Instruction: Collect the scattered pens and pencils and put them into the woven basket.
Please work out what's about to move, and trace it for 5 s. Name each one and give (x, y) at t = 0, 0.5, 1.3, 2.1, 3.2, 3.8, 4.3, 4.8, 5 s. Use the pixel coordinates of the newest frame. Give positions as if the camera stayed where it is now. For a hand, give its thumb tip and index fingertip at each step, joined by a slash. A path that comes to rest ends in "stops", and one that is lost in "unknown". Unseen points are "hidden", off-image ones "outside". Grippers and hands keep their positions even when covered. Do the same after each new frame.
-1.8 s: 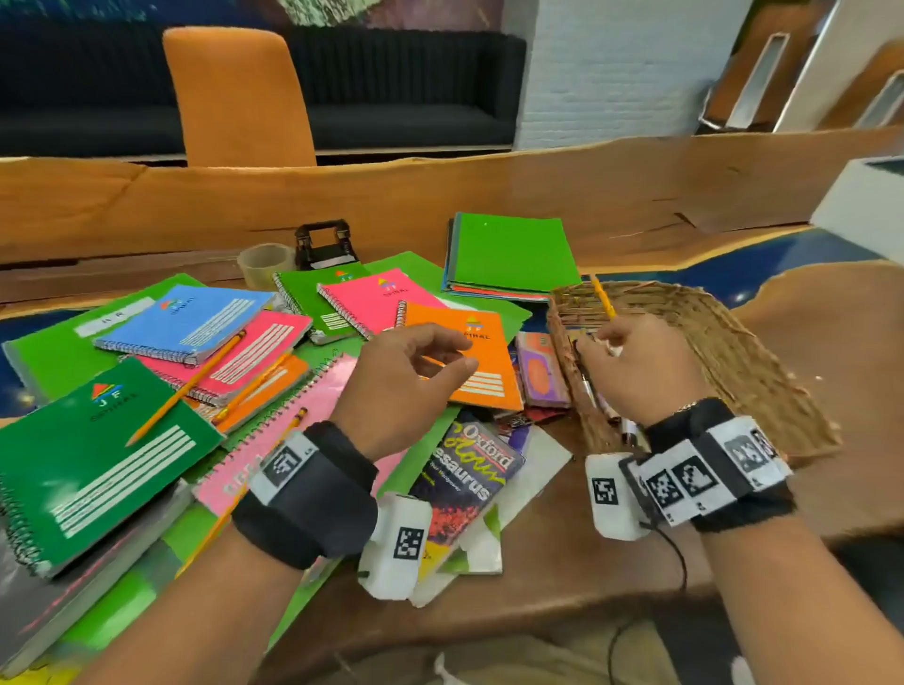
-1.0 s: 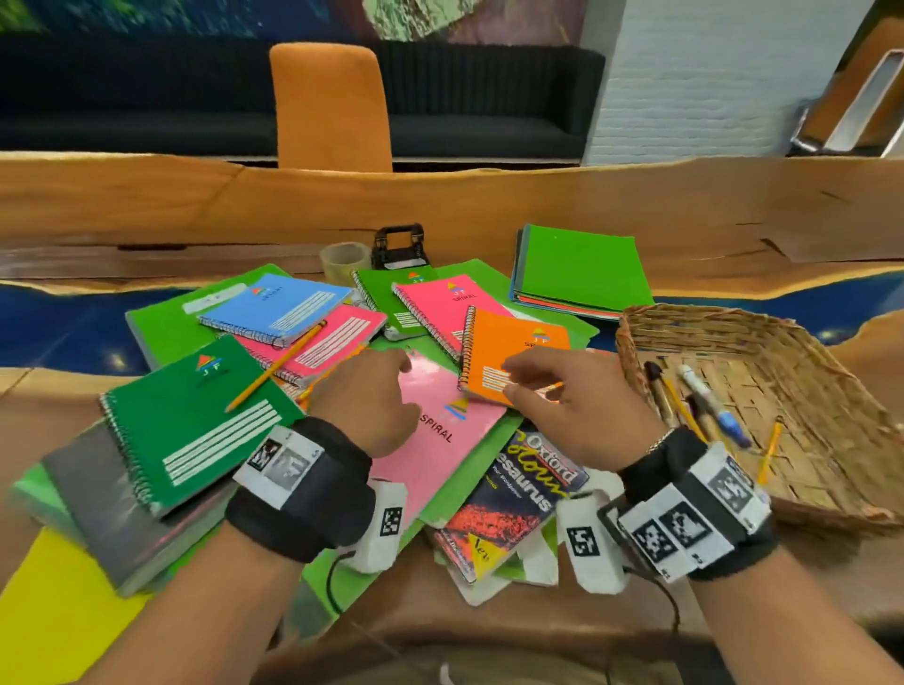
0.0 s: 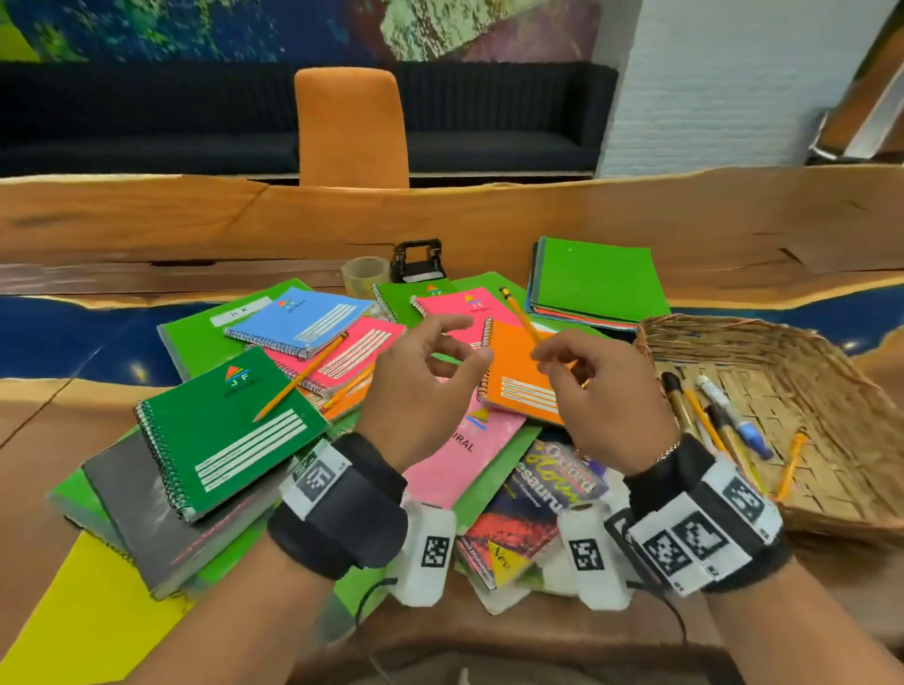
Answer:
yellow pencil: (534, 333) (749, 395) (754, 434) stops
yellow pencil: (301, 377) (301, 377) hidden (342, 331) (762, 393) hidden hidden hidden hidden
orange pencil: (347, 388) (347, 388) (347, 388) (347, 388) (347, 388) (363, 382) (374, 377) (464, 348) (490, 319)
left hand: (487, 346)/(476, 319) (615, 389)/(616, 371) (351, 336)/(352, 345) (319, 342)/(315, 352) (601, 372)/(600, 363) (443, 357)/(438, 358) (363, 405)/(351, 427) (469, 406)/(472, 375) (493, 390)/(508, 365)
right hand: (545, 366)/(527, 356) (717, 388)/(754, 447) (453, 366)/(462, 358) (398, 382)/(404, 367) (729, 388)/(759, 396) (576, 364)/(582, 353) (488, 352)/(495, 348) (469, 367)/(479, 354) (484, 357)/(483, 353)

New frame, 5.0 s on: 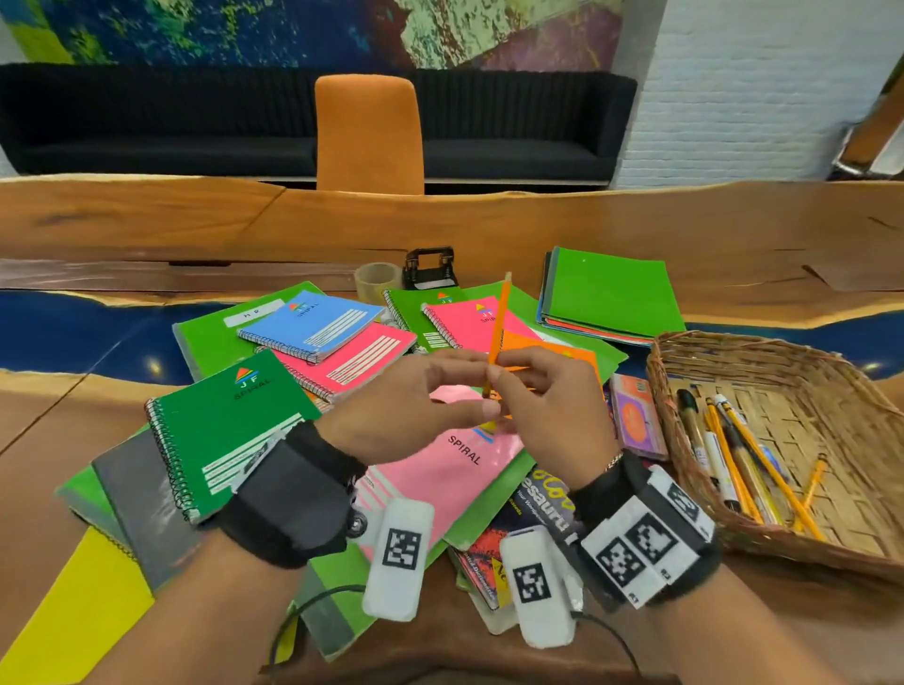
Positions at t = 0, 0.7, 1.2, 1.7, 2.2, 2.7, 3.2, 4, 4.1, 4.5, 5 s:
orange pencil: (499, 332) (582, 371) (606, 328) (606, 328) (606, 328) (638, 317) (626, 309) (682, 357) (721, 362) (700, 386) (679, 410)
orange spiral notebook: (554, 362) (554, 362) (554, 362) (554, 362) (554, 362) (554, 362) (554, 362) (554, 362) (554, 362) (554, 362) (548, 387)
left hand: (499, 406)/(515, 380) (518, 363)/(522, 366) (535, 369)/(540, 373) (602, 290)/(605, 288) (587, 310)/(585, 313) (612, 331)/(601, 323) (621, 324)/(615, 327) (564, 369)/(566, 365) (561, 366)/(562, 364) (558, 362)/(558, 359) (506, 369)/(485, 339)
right hand: (491, 371)/(490, 367) (634, 405)/(621, 390) (620, 397)/(620, 388) (603, 328)/(606, 334) (635, 339)/(634, 348) (654, 328)/(651, 336) (630, 324)/(638, 336) (710, 382)/(675, 376) (726, 381)/(705, 382) (681, 385)/(694, 384) (569, 396)/(589, 404)

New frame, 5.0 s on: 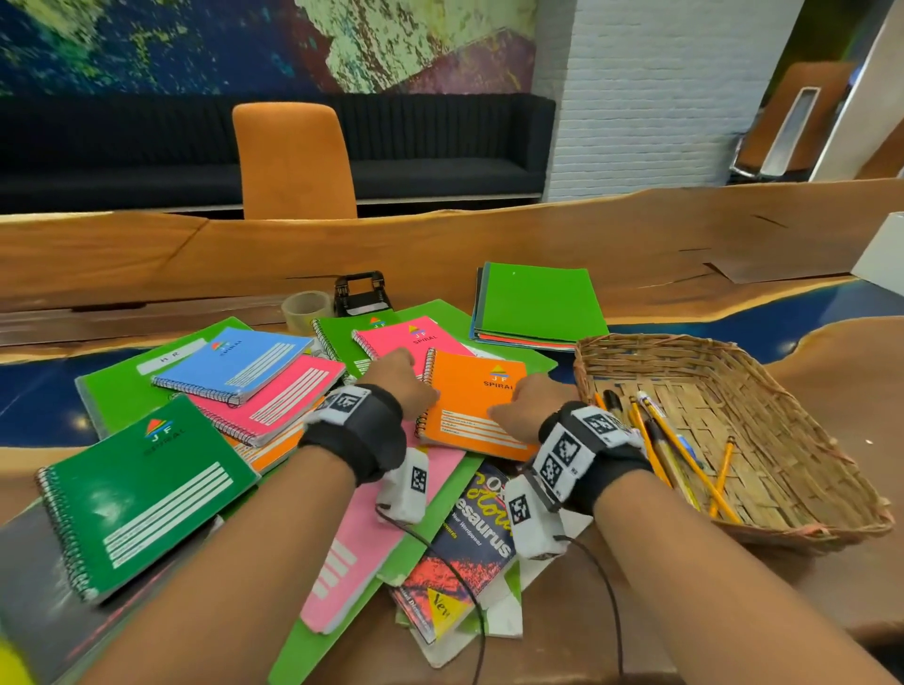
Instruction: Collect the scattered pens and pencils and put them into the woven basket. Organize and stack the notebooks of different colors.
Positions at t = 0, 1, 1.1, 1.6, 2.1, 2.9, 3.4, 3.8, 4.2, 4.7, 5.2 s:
orange spiral notebook: (476, 404) (439, 360) (441, 361) (441, 292) (405, 365) (437, 393) (410, 403) (367, 371) (357, 417) (352, 425) (341, 431)
bright pink spiral notebook: (410, 342) (412, 318) (412, 317) (407, 289) (400, 250) (452, 284) (415, 264) (375, 227) (363, 290) (348, 302) (322, 306)
light pink spiral notebook: (370, 534) (370, 534) (370, 534) (370, 534) (370, 534) (363, 520) (296, 422) (256, 291) (239, 321) hidden hidden
left hand: (433, 390)/(413, 362) (416, 354)/(401, 370) (416, 351)/(403, 366) (398, 299)/(383, 277) (349, 348)/(354, 316) (328, 439)/(325, 433) (291, 356)/(301, 350) (253, 316)/(270, 303) (304, 356)/(272, 336) (343, 416)/(307, 364) (324, 400)/(294, 360)
right hand: (495, 410)/(516, 417) (475, 363)/(480, 360) (478, 361)/(485, 358) (463, 286)/(473, 302) (428, 321)/(414, 336) (450, 350)/(449, 340) (437, 334)/(430, 337) (400, 312)/(403, 296) (395, 358)/(407, 307) (416, 250)/(373, 302) (357, 282)/(355, 286)

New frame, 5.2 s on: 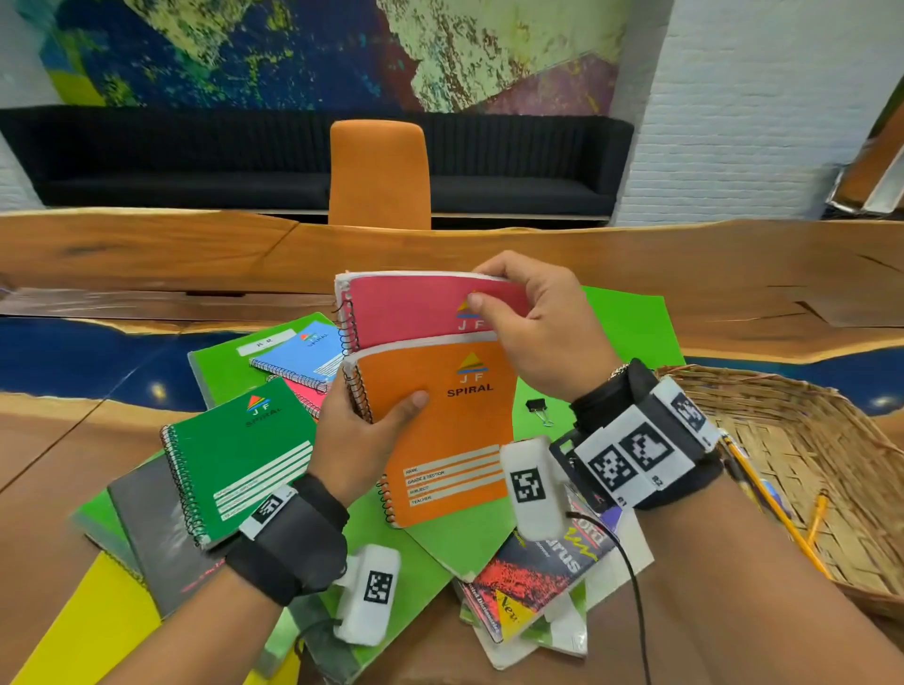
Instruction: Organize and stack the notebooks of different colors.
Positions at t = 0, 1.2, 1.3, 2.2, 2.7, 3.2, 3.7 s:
orange spiral notebook: (441, 425) (451, 413) (449, 419) (369, 393) (267, 454) (299, 355) (313, 335)
dark green spiral notebook: (242, 458) (242, 458) (242, 458) (242, 458) (182, 524) (242, 288) (274, 286)
left hand: (426, 394)/(392, 356) (383, 329)/(373, 322) (391, 336)/(375, 329) (320, 346)/(315, 356) (203, 433)/(217, 441) (246, 334)/(246, 354) (272, 320)/(285, 331)
right hand: (470, 290)/(468, 293) (474, 428)/(478, 385) (470, 433)/(475, 389) (398, 379)/(404, 363) (288, 433)/(306, 423) (313, 324)/(334, 334) (337, 318)/(348, 328)

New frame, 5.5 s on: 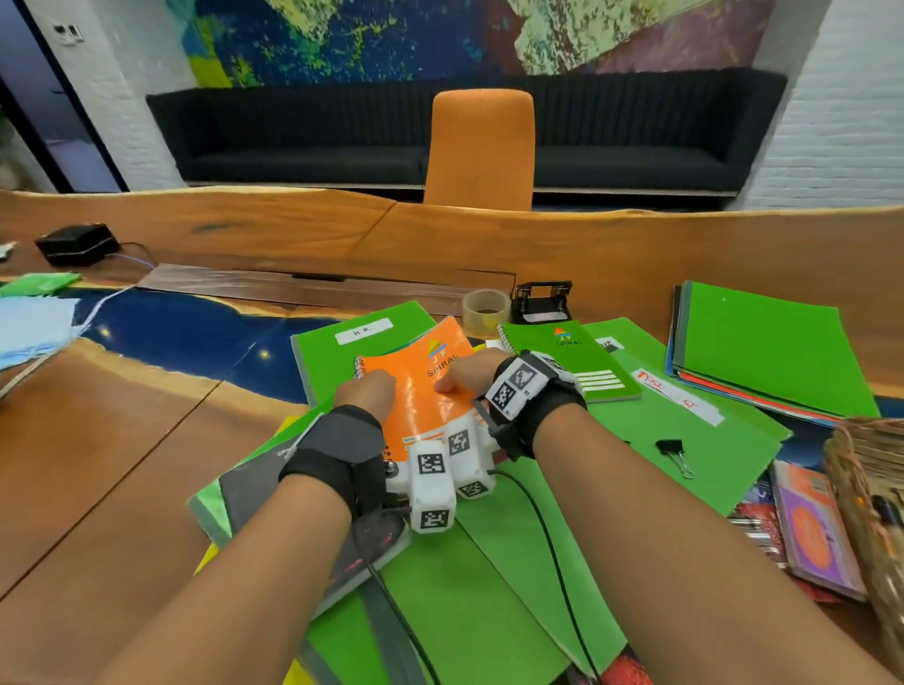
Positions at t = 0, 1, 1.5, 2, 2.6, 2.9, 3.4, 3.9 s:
orange spiral notebook: (424, 391) (437, 345) (561, 319) (566, 305) (557, 361) (567, 450) (552, 478) (541, 493)
dark green spiral notebook: hidden (428, 267) (557, 256) (569, 222) (588, 207) (602, 340) (550, 383) hidden
blue spiral notebook: hidden hidden hidden hidden (435, 260) (454, 357) hidden hidden
bright pink spiral notebook: hidden (500, 401) (603, 333) hidden hidden hidden hidden hidden
left hand: (381, 390)/(389, 399) (407, 305)/(416, 333) (537, 290)/(528, 302) (547, 263)/(542, 276) (519, 334)/(489, 279) (533, 416)/(470, 341) (537, 470)/(481, 382) (520, 452)/(480, 384)
right hand: (447, 382)/(470, 404) (452, 326)/(462, 336) (573, 312)/(573, 324) (569, 289)/(582, 303) (577, 341)/(596, 289) (579, 432)/(606, 383) (630, 304)/(622, 270) (484, 373)/(460, 362)

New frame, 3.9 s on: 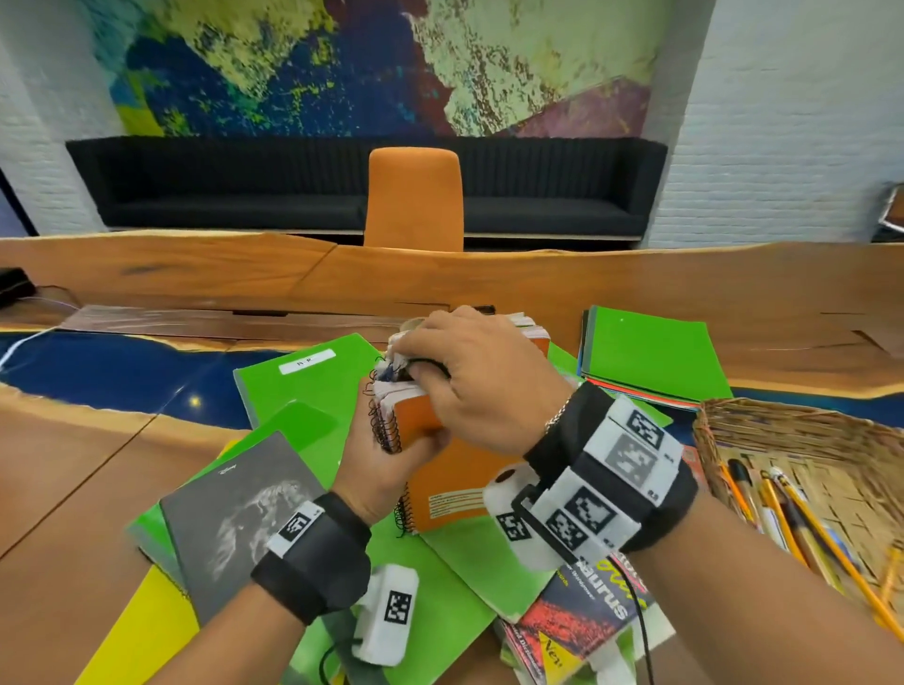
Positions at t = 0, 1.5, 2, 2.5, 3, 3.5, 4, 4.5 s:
orange spiral notebook: (459, 459) (468, 447) (453, 443) (449, 441) (434, 442) (449, 463) stops
dark green spiral notebook: hidden (450, 359) (440, 344) (429, 366) (414, 348) (418, 395) (397, 392) (408, 372)
blue spiral notebook: hidden hidden hidden hidden hidden (409, 366) (385, 363) (365, 367)
orange spiral notebook: hidden (499, 336) hidden hidden hidden (455, 332) (469, 326) (482, 320)
left hand: (442, 429)/(411, 384) (444, 437)/(409, 380) (431, 418)/(390, 364) (430, 426)/(393, 374) (379, 395)/(388, 361) (382, 358)/(395, 359) (398, 366)/(386, 352) (399, 374)/(390, 359)
right hand: (404, 356)/(388, 355) (574, 335)/(517, 345) (462, 471)/(480, 393) (456, 388)/(525, 295) (415, 419)/(407, 368) (438, 432)/(435, 404) (424, 421)/(400, 406) (434, 418)/(423, 394)

